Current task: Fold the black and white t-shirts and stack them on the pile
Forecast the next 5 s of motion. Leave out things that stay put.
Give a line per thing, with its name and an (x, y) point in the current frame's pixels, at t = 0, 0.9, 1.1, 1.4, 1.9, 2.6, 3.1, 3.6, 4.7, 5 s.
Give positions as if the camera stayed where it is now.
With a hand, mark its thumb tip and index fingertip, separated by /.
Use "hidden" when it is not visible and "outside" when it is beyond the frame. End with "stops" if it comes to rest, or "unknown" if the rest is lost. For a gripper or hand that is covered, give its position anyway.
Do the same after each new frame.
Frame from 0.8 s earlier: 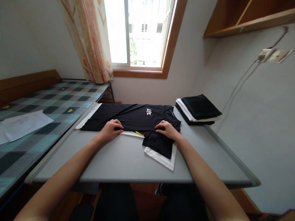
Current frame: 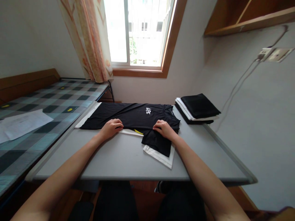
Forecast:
left hand: (123, 128)/(123, 128) (122, 126)/(124, 126) (122, 126)/(123, 126) (121, 124)/(123, 123) (119, 123)/(123, 124) (119, 122)/(123, 122) stops
right hand: (153, 129)/(153, 130) (147, 132)/(145, 133) (149, 130)/(146, 131) (148, 131)/(146, 131) (150, 126)/(149, 127) (174, 124)/(179, 129) (176, 121)/(178, 125) unknown

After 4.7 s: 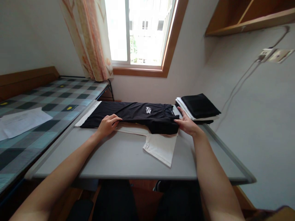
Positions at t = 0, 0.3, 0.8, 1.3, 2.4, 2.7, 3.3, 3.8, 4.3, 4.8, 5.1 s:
left hand: (119, 121)/(122, 121) (119, 122)/(122, 121) (117, 125)/(119, 124) (113, 126)/(116, 127) (131, 135)/(135, 130) (131, 136)/(135, 130) (126, 130)/(129, 131) (125, 131)/(125, 131) (130, 131)/(134, 130) (129, 132)/(131, 133) (129, 131)/(130, 132)
right hand: (173, 120)/(177, 108) (172, 124)/(175, 116) (170, 125)/(172, 127) (175, 121)/(179, 120) (170, 127)/(173, 127) (161, 142)/(157, 133) (163, 136)/(163, 140) (165, 128)/(164, 131) (160, 137)/(155, 136) (164, 135)/(163, 137) (164, 136)/(163, 138)

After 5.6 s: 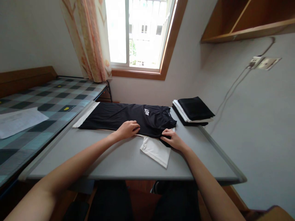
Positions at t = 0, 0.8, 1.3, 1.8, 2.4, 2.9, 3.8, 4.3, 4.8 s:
left hand: (140, 129)/(140, 130) (148, 133)/(150, 127) (148, 133)/(149, 127) (147, 133)/(150, 127) (147, 133)/(149, 127) (148, 132)/(150, 129) (154, 145)/(156, 141) (155, 146)/(156, 142) (152, 136)/(152, 137)
right hand: (160, 137)/(160, 139) (173, 119)/(173, 117) (174, 109)/(171, 107) (174, 114)/(172, 109) (169, 120)/(172, 120) (171, 125)/(174, 124) (172, 135)/(167, 126) (171, 131)/(166, 129) (173, 129)/(166, 127)

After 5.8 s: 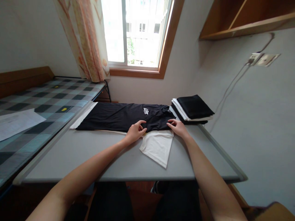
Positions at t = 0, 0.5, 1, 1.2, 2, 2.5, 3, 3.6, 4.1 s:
left hand: (146, 129)/(147, 124) (146, 129)/(146, 126) (143, 130)/(146, 125) (143, 130)/(145, 123) (144, 131)/(149, 127) (144, 125)/(144, 122) (151, 117)/(148, 114) (151, 116)/(150, 112) (149, 120)/(148, 116)

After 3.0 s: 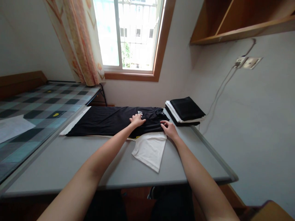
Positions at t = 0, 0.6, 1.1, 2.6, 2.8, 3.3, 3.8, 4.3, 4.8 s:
left hand: (145, 120)/(142, 117) (144, 119)/(144, 115) (143, 123)/(142, 119) (140, 120)/(140, 113) (140, 119)/(140, 113) (142, 123)/(144, 119) (146, 131)/(148, 127) (141, 132)/(142, 128) (99, 136)/(101, 134)
right hand: (161, 125)/(160, 123) (162, 125)/(162, 122) (162, 124)/(162, 123) (162, 124)/(162, 122) (163, 124)/(162, 122) (163, 123)/(162, 121) (155, 125)/(154, 126) (161, 129)/(158, 127) (155, 129)/(152, 129)

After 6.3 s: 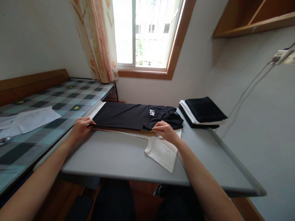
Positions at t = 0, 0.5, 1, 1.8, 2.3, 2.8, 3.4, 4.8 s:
black t-shirt with white LIFE print: (136, 117) (136, 119) (136, 119) (134, 118) (133, 121) (132, 123) (131, 118) (132, 117)
white t-shirt: (160, 151) (160, 151) (160, 151) (160, 151) (160, 159) (150, 151) (142, 145) (142, 145)
left hand: (94, 126)/(95, 126) (89, 131)/(94, 129) (87, 133)/(94, 127) (85, 131)/(86, 126) (84, 130)/(83, 128) unknown
right hand: (153, 130)/(150, 131) (152, 133)/(149, 133) (151, 137)/(149, 137) (152, 136)/(151, 137) (151, 141)/(150, 141) (151, 146)/(150, 146) (149, 119)/(149, 120) (184, 130)/(179, 125)

